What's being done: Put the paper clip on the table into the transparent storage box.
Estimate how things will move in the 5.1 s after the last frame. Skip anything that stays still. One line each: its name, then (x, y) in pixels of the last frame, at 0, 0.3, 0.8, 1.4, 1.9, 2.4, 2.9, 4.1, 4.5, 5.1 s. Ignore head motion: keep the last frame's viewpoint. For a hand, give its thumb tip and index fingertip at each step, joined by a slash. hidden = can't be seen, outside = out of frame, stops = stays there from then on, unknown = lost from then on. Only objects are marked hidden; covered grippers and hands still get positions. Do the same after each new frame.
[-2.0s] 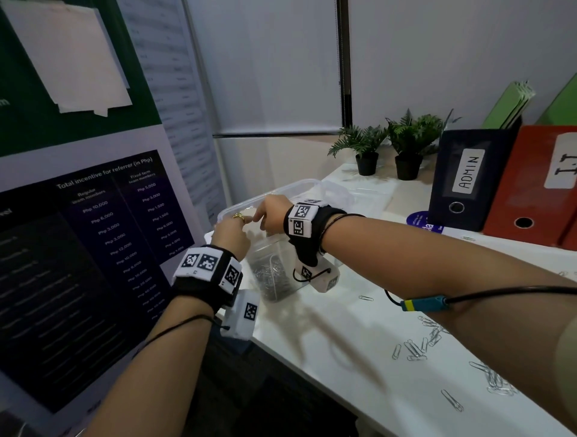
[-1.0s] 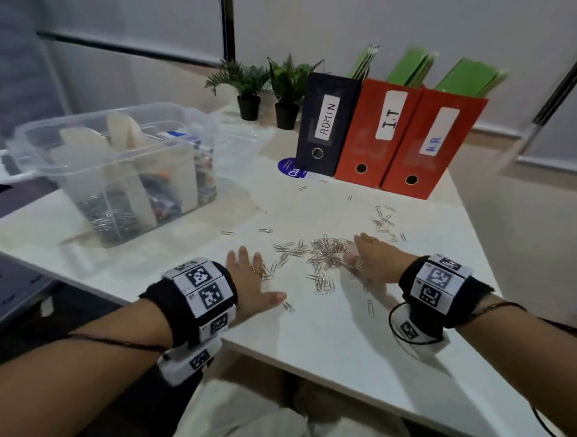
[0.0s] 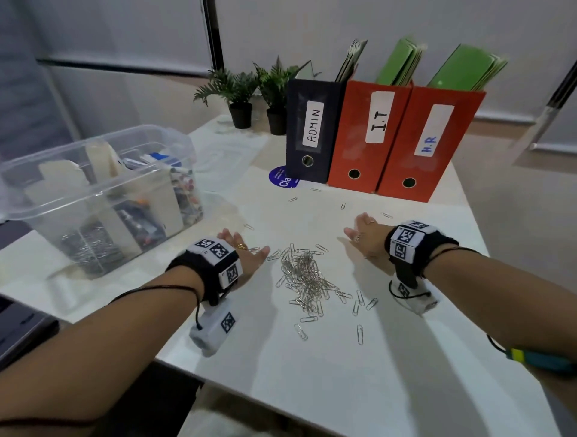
pile of silver paper clips: (303, 275) (309, 282) (308, 279) (317, 289) (320, 291) (305, 286) stops
bunch of silver paper clips: hidden hidden hidden hidden (297, 259) (266, 225) (106, 165) hidden hidden hidden
bunch of silver paper clips: hidden hidden hidden hidden (319, 266) (299, 235) (142, 167) hidden hidden hidden
left hand: (266, 250)/(234, 236) (309, 261)/(291, 235) (314, 298)/(301, 257) (299, 264)/(303, 260) (295, 255)/(299, 255) (259, 225)/(263, 225) (87, 161)/(91, 161) (43, 190)/(45, 168) (116, 159)/(122, 140) (257, 232)/(252, 217)
right hand: (349, 231)/(362, 217) (323, 271)/(317, 244) (308, 282)/(306, 261) (324, 263)/(313, 258) (319, 256)/(312, 258) (298, 229)/(293, 229) (137, 158)/(133, 158) (69, 178)/(49, 173) (189, 160)/(181, 152) (298, 203)/(295, 205)

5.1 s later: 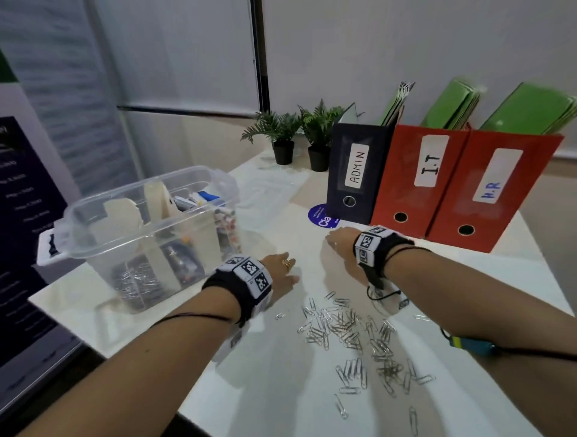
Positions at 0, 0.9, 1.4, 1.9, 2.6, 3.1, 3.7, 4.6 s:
pile of silver paper clips: (350, 335) (350, 335) (350, 335) (370, 355) (375, 345) (367, 344) stops
bunch of silver paper clips: hidden hidden hidden hidden hidden hidden (342, 323) (240, 229)
bunch of silver paper clips: hidden hidden hidden hidden hidden hidden (360, 333) (277, 242)
left hand: (295, 277)/(289, 260) (276, 308)/(271, 282) unknown
right hand: (338, 246)/(335, 247) (331, 277)/(322, 265) (382, 314)/(356, 297) (390, 339)/(373, 319) (381, 310)/(365, 292) (371, 323)/(353, 323) (367, 326)/(352, 321) (271, 241)/(268, 237)

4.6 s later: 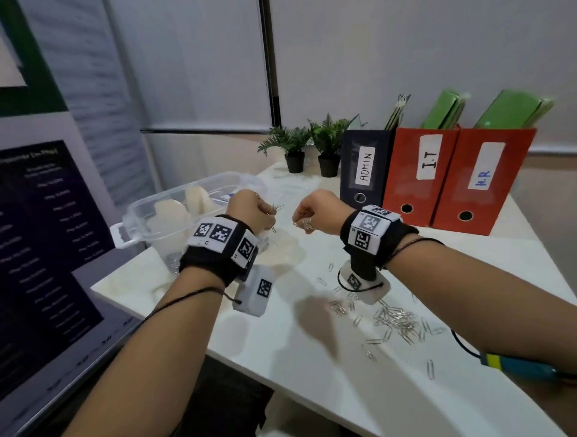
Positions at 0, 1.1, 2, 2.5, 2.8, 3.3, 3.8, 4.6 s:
pile of silver paper clips: (395, 321) (395, 321) (395, 321) (391, 318) (392, 316) (387, 315) (374, 318) (378, 320)
left hand: (268, 217)/(272, 214) (167, 202)/(171, 198) (374, 345)/(342, 284) (370, 302)/(350, 273) (367, 295)/(352, 271) (368, 289)/(370, 295) (353, 311)/(357, 295) (354, 309)/(359, 312)
right hand: (300, 223)/(297, 221) (196, 207)/(193, 198) (479, 323)/(477, 307) (425, 287)/(411, 299) (424, 283)/(424, 282) (409, 313)/(390, 291) (385, 312)/(383, 301) (389, 321)/(388, 301)

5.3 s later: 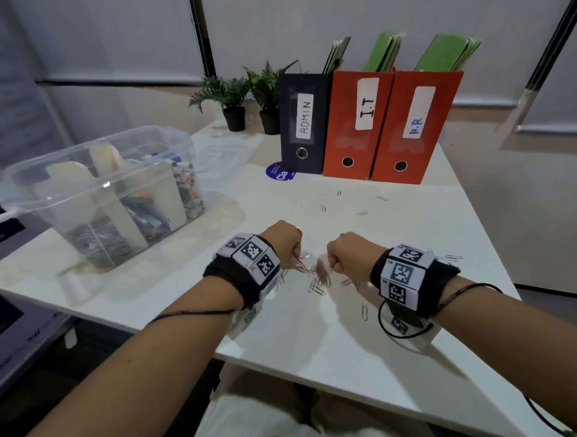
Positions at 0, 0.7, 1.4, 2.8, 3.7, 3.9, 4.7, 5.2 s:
pile of silver paper clips: (317, 279) (317, 279) (317, 279) (317, 279) (317, 279) (317, 279) (317, 279) (344, 256)
bunch of silver paper clips: (301, 263) (172, 169) (40, 170) hidden hidden hidden hidden hidden
bunch of silver paper clips: (330, 265) (255, 199) (55, 174) hidden hidden hidden hidden hidden
left hand: (297, 254)/(298, 251) (173, 161)/(171, 161) (30, 171)/(38, 171) (297, 278)/(287, 231) (318, 243)/(307, 221) (319, 241)/(309, 218) (315, 238)/(307, 223) (351, 266)/(341, 232)
right hand: (344, 257)/(342, 266) (263, 195)/(261, 199) (48, 178)/(64, 168) (363, 301)/(358, 256) (358, 205)/(364, 202) (337, 235)/(330, 220) (353, 217)/(334, 210) (441, 244)/(436, 246)

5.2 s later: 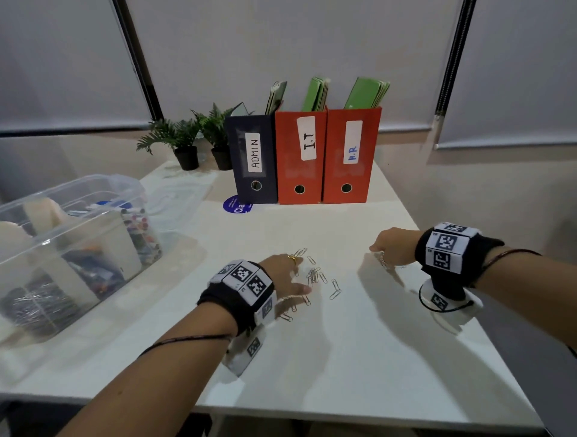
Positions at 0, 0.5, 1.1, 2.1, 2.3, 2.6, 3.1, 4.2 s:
pile of silver paper clips: (308, 279) (301, 284) (306, 281) (303, 289) (304, 293) (294, 295) (294, 295) hidden
bunch of silver paper clips: hidden hidden hidden hidden hidden (284, 272) (176, 232) hidden
bunch of silver paper clips: hidden hidden hidden hidden hidden (304, 278) (283, 261) hidden
left hand: (313, 288)/(300, 256) (292, 291)/(284, 275) (295, 290)/(286, 271) (292, 284)/(291, 276) (287, 282)/(287, 278) (277, 270)/(278, 268) (171, 233)/(175, 234) outside
right hand: (388, 255)/(385, 257) (340, 277)/(336, 282) (305, 259)/(293, 262) (314, 277)/(306, 279) (315, 276)/(309, 282) (315, 274)/(308, 277) (279, 261)/(274, 260) outside

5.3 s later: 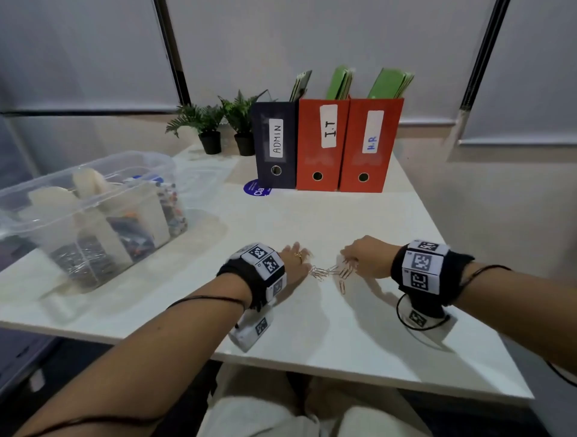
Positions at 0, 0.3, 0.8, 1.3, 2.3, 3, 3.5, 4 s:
pile of silver paper clips: (329, 271) (313, 278) (309, 274) (316, 273) (315, 277) (312, 278) (312, 278) hidden
bunch of silver paper clips: hidden hidden hidden hidden hidden (293, 244) (96, 173) hidden
bunch of silver paper clips: hidden hidden hidden hidden hidden (318, 254) (139, 174) hidden
left hand: (306, 264)/(301, 249) (297, 271)/(298, 264) (288, 275)/(288, 259) (313, 286)/(297, 251) (306, 272)/(301, 263) (287, 245)/(288, 248) (93, 186)/(93, 188) (36, 207)/(18, 189)
right hand: (357, 257)/(359, 265) (337, 283)/(341, 286) (326, 260)/(322, 249) (341, 274)/(341, 258) (331, 265)/(312, 265) (325, 252)/(320, 257) (134, 170)/(140, 175) (48, 216)/(62, 207)

